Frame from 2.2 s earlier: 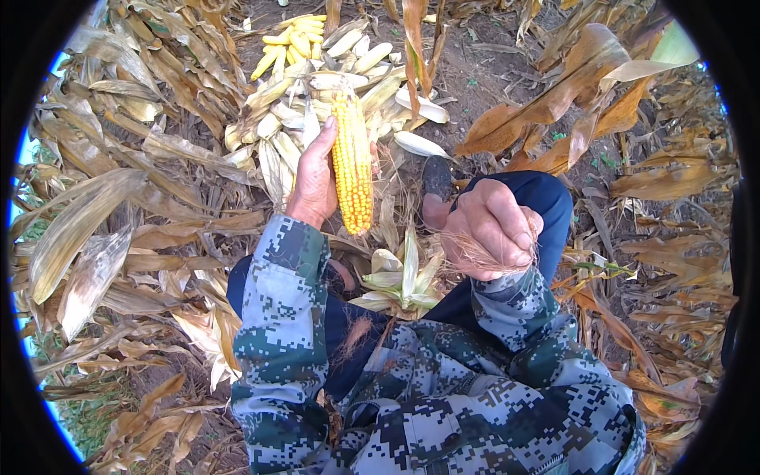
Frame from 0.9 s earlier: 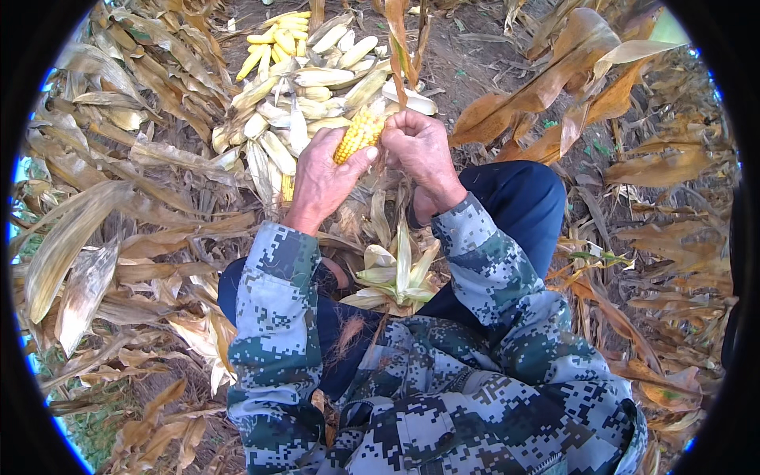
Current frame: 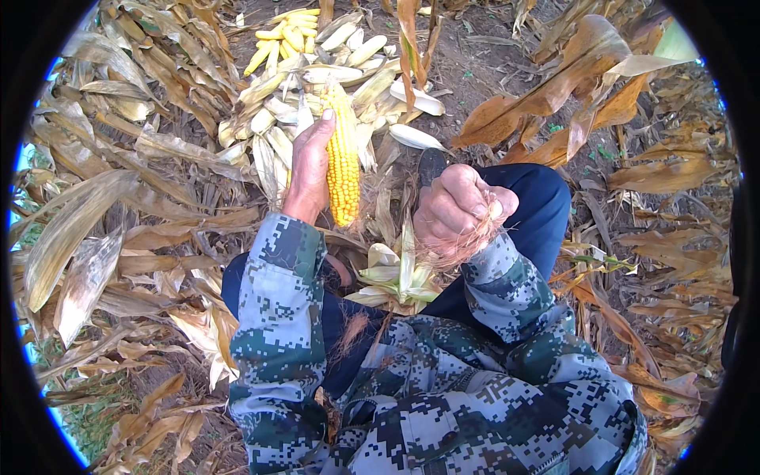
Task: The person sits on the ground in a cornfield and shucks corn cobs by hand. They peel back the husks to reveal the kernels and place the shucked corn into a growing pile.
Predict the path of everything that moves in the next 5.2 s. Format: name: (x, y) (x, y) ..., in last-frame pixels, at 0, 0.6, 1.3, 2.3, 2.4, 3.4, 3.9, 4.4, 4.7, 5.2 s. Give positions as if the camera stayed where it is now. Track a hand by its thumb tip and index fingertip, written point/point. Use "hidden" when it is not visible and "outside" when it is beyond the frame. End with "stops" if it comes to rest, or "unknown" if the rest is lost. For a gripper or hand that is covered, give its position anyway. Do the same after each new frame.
shucked yellow corn cob: (342, 159) (341, 161) (346, 163) (343, 166) (348, 168) (327, 155) (309, 157) (371, 185) hidden hidden
left hand: (326, 111)/(349, 121) (325, 110)/(351, 119) (332, 118)/(359, 126) (322, 122)/(371, 118) (326, 124)/(377, 122) (286, 106)/(330, 108) (269, 110)/(297, 116) (369, 146)/(358, 159) (379, 175)/(372, 176) (376, 184)/(371, 183)
right hand: (502, 210)/(483, 215) (373, 168)/(379, 169) (377, 203)/(385, 201) (360, 174)/(375, 182) (366, 175)/(382, 188) (381, 171)/(363, 160) (383, 278)/(390, 270) (364, 216)/(357, 201) (368, 213)/(360, 219) (305, 109)/(310, 108)

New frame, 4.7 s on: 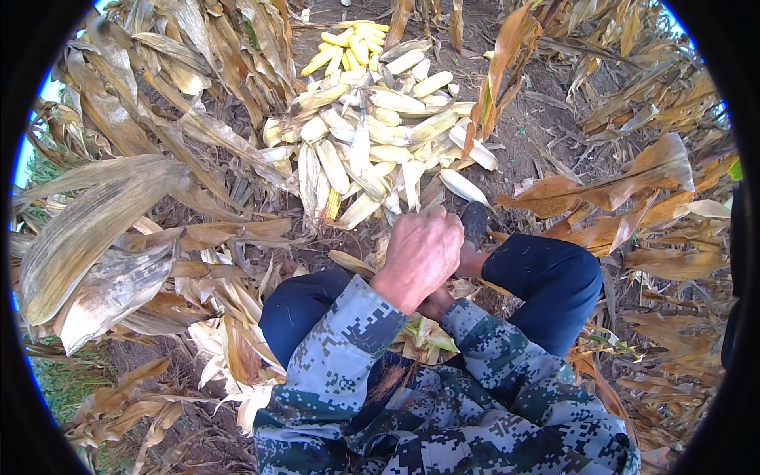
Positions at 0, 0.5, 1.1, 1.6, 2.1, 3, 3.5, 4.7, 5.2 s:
corn ear with pale husk: (463, 186) (463, 186) (461, 181) (462, 183) (458, 186) (425, 187) (454, 200) stops
left hand: (451, 234)/(443, 231) (453, 246)/(447, 243) (436, 284)/(437, 262) (431, 281)/(435, 258) (426, 284)/(429, 261) (416, 241)/(413, 215) (426, 227)/(410, 194) (435, 232)/(425, 191) (434, 226)/(426, 187)
right hand: (414, 255)/(404, 259) (374, 133)/(378, 132) (469, 198)/(476, 189) (474, 199)/(477, 189) (473, 202)/(474, 194) (443, 200)/(437, 182) (450, 213)/(446, 169) (472, 195)/(468, 202) (465, 189)/(461, 190)

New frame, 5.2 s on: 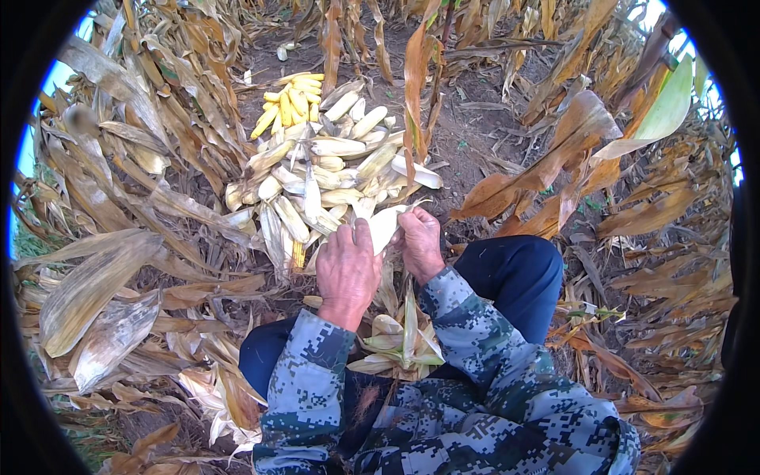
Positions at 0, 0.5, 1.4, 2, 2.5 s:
corn ear with pale husk: (379, 230) (377, 210) (331, 230) (332, 236) (350, 237)
left hand: (376, 254)/(359, 222) (390, 229)/(367, 214) (315, 198)/(329, 201) (301, 192)/(314, 192) (336, 199)/(346, 198)
right hand: (399, 214)/(395, 216) (402, 207)/(399, 198) (387, 271)/(379, 276) (404, 325)/(393, 321) (420, 262)/(415, 251)

